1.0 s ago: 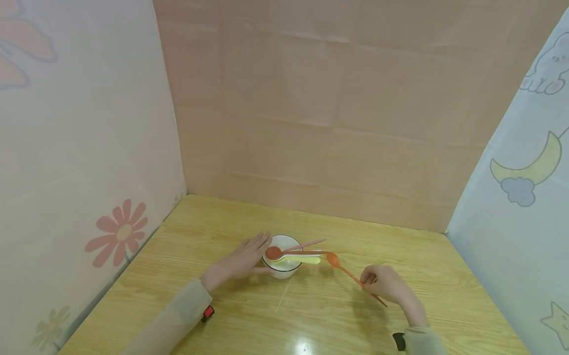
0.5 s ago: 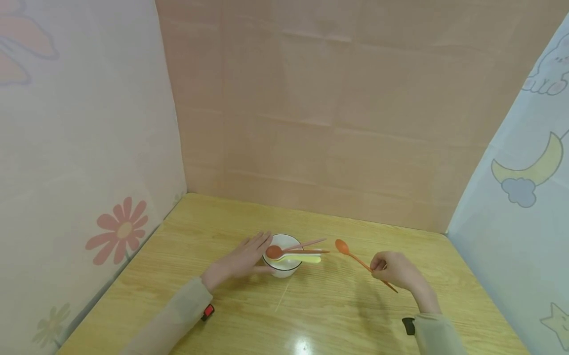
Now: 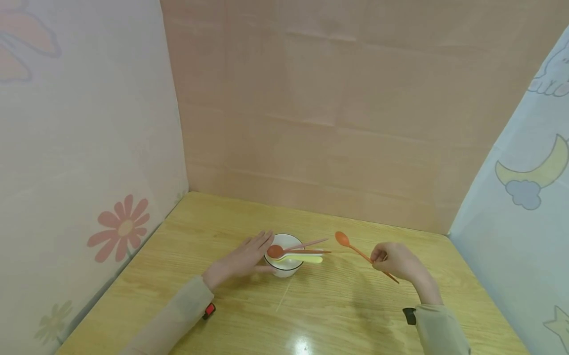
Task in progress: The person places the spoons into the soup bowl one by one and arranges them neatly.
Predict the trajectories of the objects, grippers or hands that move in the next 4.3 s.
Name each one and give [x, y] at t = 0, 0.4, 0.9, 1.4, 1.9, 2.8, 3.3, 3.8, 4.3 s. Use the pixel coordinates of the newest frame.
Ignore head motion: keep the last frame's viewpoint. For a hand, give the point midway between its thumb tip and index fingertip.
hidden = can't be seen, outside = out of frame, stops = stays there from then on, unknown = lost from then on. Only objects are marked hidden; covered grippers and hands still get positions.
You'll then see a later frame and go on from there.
orange long-handled plastic spoon: [365, 257] [358, 250] [344, 243] [329, 240] [320, 241] [309, 244] [304, 245] stops
right hand: [380, 269] [373, 260] [358, 251] [344, 246] [337, 245] [323, 246] [320, 247] [316, 248] [313, 249]

